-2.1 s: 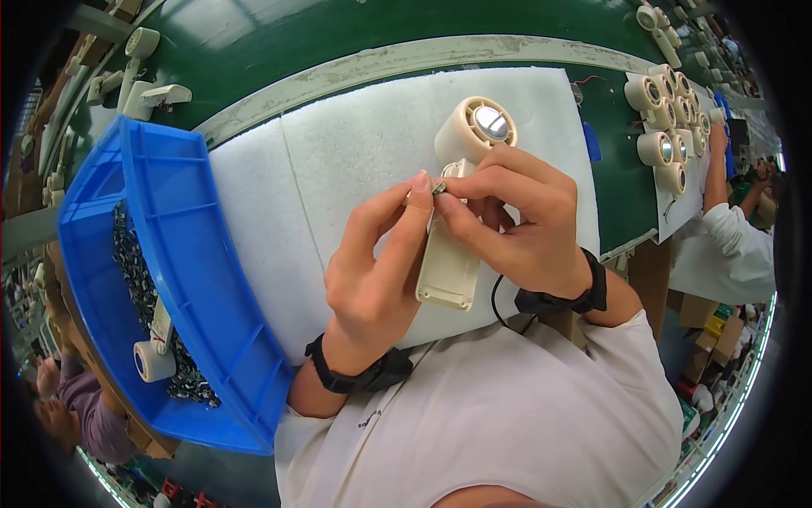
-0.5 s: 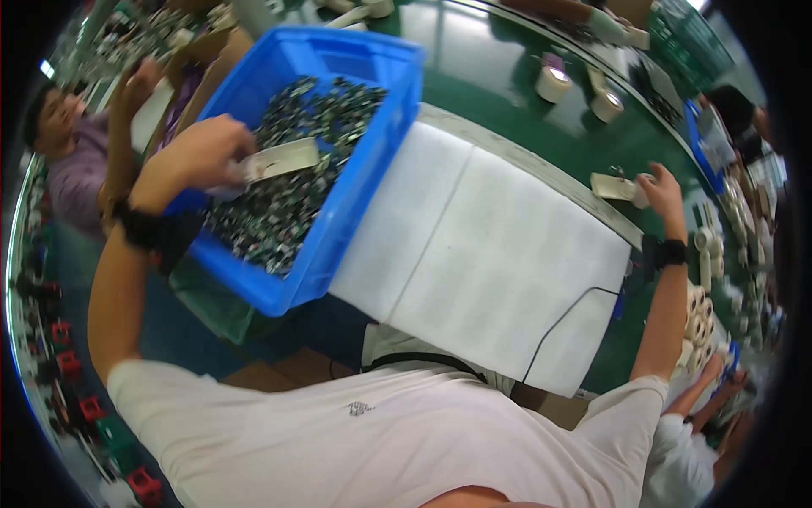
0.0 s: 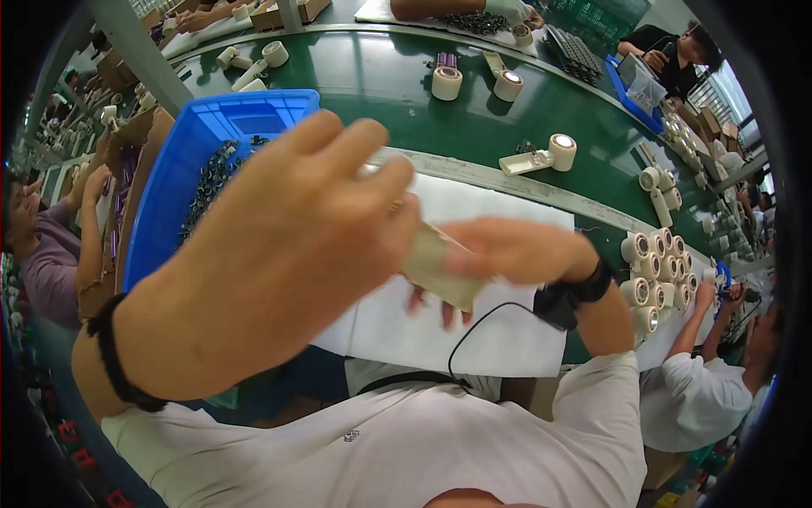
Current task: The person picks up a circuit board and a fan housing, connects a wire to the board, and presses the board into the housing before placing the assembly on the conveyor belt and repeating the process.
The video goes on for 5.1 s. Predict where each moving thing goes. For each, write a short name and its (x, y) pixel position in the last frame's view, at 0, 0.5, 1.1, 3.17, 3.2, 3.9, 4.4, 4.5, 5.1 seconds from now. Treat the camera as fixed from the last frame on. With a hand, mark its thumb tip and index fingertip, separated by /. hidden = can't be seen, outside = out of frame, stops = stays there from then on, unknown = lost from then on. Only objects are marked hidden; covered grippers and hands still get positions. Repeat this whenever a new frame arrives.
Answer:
cream fan housing: (425, 251) (534, 227) (591, 242) (615, 259) stops
cream fan housing: (504, 79) (504, 79) (504, 79) (445, 55) (437, 54) (569, 251) (529, 300) (526, 303) (529, 288)
handful of green circuit boards: hidden hidden hidden (213, 201) (214, 198) (394, 236) (403, 220) stops
left hand: (323, 224)/(372, 193) (253, 256)/(270, 177) (263, 247)/(287, 194) (215, 244)/(223, 181) (217, 238)/(228, 173) (389, 245)/(420, 210) (405, 309)/(411, 255) (389, 287)/(381, 245) (432, 281)/(456, 259)
right hand: (448, 237)/(402, 254) (543, 253)/(529, 266) (597, 265)/(585, 276) (422, 82)/(431, 59) (420, 80)/(428, 58) (575, 274)/(563, 250) (533, 289)/(528, 286) (532, 289)/(525, 285) (528, 316)/(517, 286)

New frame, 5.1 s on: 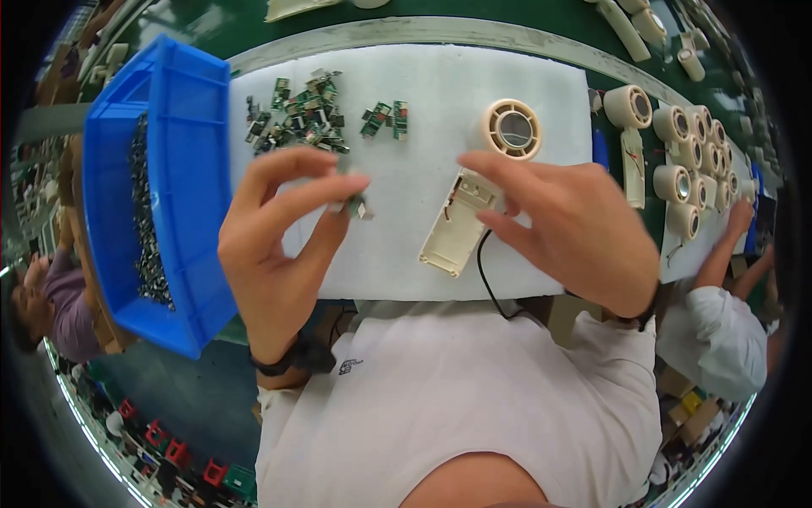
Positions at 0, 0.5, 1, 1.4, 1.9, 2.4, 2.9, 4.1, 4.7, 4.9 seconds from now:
cream fan housing: (482, 185) (477, 182) (498, 186) (495, 188) (491, 189) (506, 196) (503, 200) (500, 190) (502, 193) (498, 186)
small green circuit board: (354, 201) (449, 157) (442, 168) (454, 177) (450, 173) (473, 198) (477, 199) (472, 183) (476, 187) (466, 182)
left hand: (331, 199)/(347, 165) (434, 185)/(453, 142) (441, 202)/(451, 152) (443, 201)/(456, 162) (436, 193)/(455, 157) (447, 204)/(474, 177) (442, 211)/(476, 182) (451, 198)/(475, 171) (460, 198)/(477, 175) (458, 195)/(474, 173)
right hand: (499, 220)/(472, 180) (466, 212)/(467, 200) (482, 221)/(475, 207) (483, 206)/(484, 181) (469, 209)/(466, 192) (488, 210)/(491, 200) (487, 214)/(489, 203) (492, 230)/(480, 217) (497, 238)/(477, 222) (497, 235)/(472, 223)

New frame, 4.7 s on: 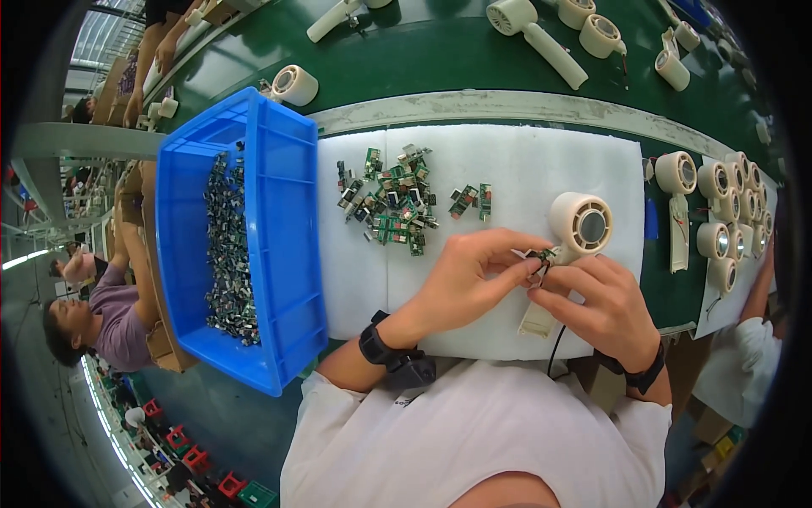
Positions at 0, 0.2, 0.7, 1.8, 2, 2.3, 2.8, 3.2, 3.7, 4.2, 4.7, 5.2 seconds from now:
cream fan housing: (563, 258) (560, 252) (555, 253) (560, 249) (566, 251) (558, 240) (556, 223) (559, 63) (470, 57) stops
round cream fan head: (600, 36) (600, 36) (600, 36) (600, 36) (600, 36) (600, 36) (600, 36) (600, 36) (481, 20) (719, 125) hidden hidden
cream fan housing: (534, 36) (534, 36) (534, 36) (534, 36) (534, 36) (534, 36) (534, 36) (534, 36) (534, 36) (534, 36) (534, 36) (495, 57)
small green circuit board: (542, 255) (533, 250) (514, 240) hidden hidden hidden (530, 223) (542, 55) (508, 48) (441, 41) stops
left hand: (528, 266)/(543, 244) (527, 263)/(541, 242) (514, 256)/(530, 230) (525, 263)/(550, 243) (531, 265)/(553, 239) (528, 259)/(549, 227) (480, 221)/(483, 187) (483, 219)/(498, 193) (488, 226)/(504, 209) (535, 261)/(552, 246) (543, 266)/(557, 252) (539, 266)/(552, 253)
right hand: (557, 301)/(541, 288) (557, 298)/(537, 289) (553, 286)/(550, 269) (564, 263)/(566, 255) (560, 256)/(562, 255) (553, 247)/(557, 241) (574, 191)/(575, 133) (588, 53)/(597, 33) (489, 38)/(474, 1) (713, 138)/(714, 107) (500, 64)/(510, 43) (529, 75)/(550, 70)

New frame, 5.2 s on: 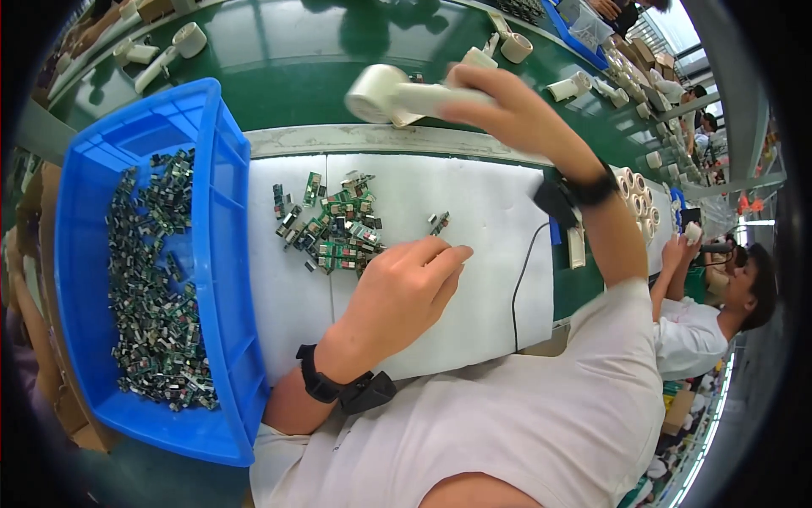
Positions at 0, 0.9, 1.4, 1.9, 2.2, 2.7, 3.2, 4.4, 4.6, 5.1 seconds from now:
cream fan housing: (412, 98) (496, 239) (496, 249) (496, 245) (500, 252) (498, 259) (496, 270) (493, 263) stops
small green circuit board: hidden (465, 320) (466, 294) (467, 256) (468, 253) (478, 257) (484, 275) (484, 254) (487, 252) (497, 250)
left hand: (452, 270)/(463, 257) (467, 328)/(484, 317) (472, 304)/(487, 289) (444, 280)/(474, 248) (447, 267)/(457, 240) (446, 269)/(463, 241) (449, 288)/(474, 260) (453, 268)/(467, 239) (450, 268)/(471, 242) (457, 269)/(477, 244)
right hand: (442, 114)/(456, 110) (487, 284)/(477, 268) (486, 267)/(481, 244) (480, 268)/(472, 252) (476, 262)/(472, 250) (475, 269)/(475, 260) (477, 284)/(479, 270) (484, 261)/(487, 252) (483, 263)/(486, 253) (483, 266)/(493, 247)

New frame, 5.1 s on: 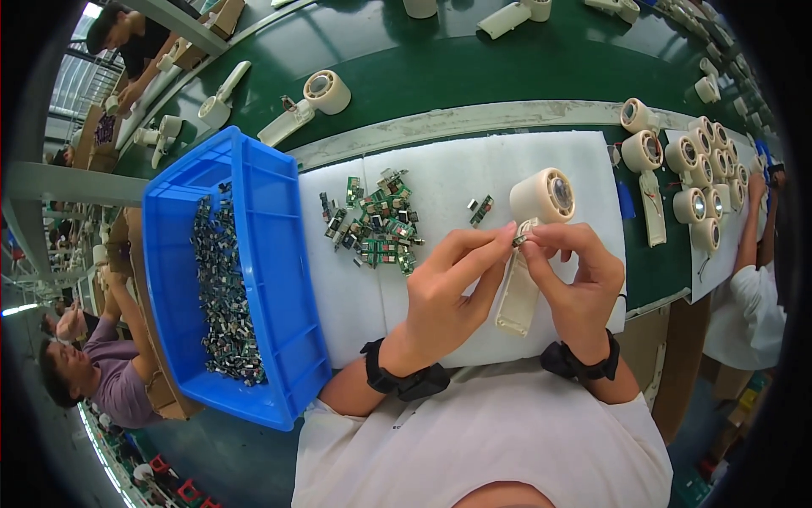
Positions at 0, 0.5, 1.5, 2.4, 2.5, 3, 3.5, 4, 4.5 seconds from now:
cream fan housing: (529, 244) (527, 241) (394, 38) (330, 71) stops
cream fan housing: (420, 8) (420, 8) (420, 8) (578, 140) (580, 237) (554, 254) (549, 256) stops
small green circuit board: (519, 240) (515, 239) hidden (317, 63) (317, 63) (317, 63) (317, 63) hidden hidden
small green circuit board: (481, 210) (481, 210) (481, 210) (489, 222) (461, 232) (523, 308) (523, 296) (504, 245) (512, 252)
left hand: (500, 257)/(513, 230) (493, 258)/(507, 231) (473, 239)/(478, 203) (479, 246)/(483, 216) (463, 247)/(465, 220) (501, 308)/(524, 299) (507, 306)/(528, 287) (501, 262)/(508, 232) (508, 266)/(515, 236)
right hand: (529, 252)/(536, 231) (516, 256)/(529, 232) (400, 15)/outside (600, 156)/(561, 111) (620, 226)/(594, 198) (538, 292)/(521, 263) (531, 267)/(530, 247) (533, 268)/(527, 255) (530, 271)/(532, 260)

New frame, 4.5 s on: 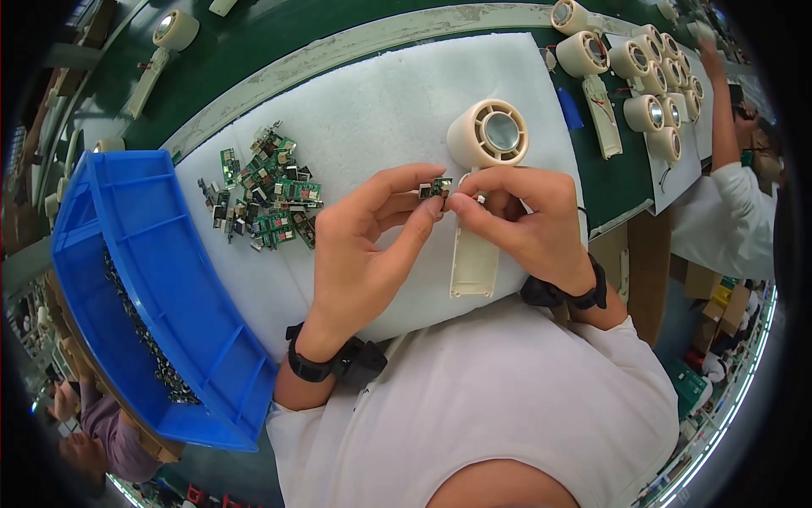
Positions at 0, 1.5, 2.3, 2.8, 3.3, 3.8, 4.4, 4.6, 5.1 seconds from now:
small green circuit board: (436, 189) (449, 194) (452, 192) (452, 194) (452, 204) (452, 203) (450, 186) stops
left hand: (433, 209)/(435, 170) (428, 216)/(441, 172) (430, 219)/(446, 170) (430, 221)/(448, 173) (431, 221)/(449, 180) (433, 225)/(451, 181) (434, 211)/(450, 169) (431, 209)/(444, 167) (436, 209)/(449, 173)
right hand: (464, 208)/(463, 194) (473, 208)/(469, 198) (477, 206)/(470, 197) (476, 204)/(471, 195) (469, 207)/(467, 193) (468, 208)/(464, 195) (465, 198)/(460, 178) (477, 202)/(468, 176) (469, 213)/(461, 203)

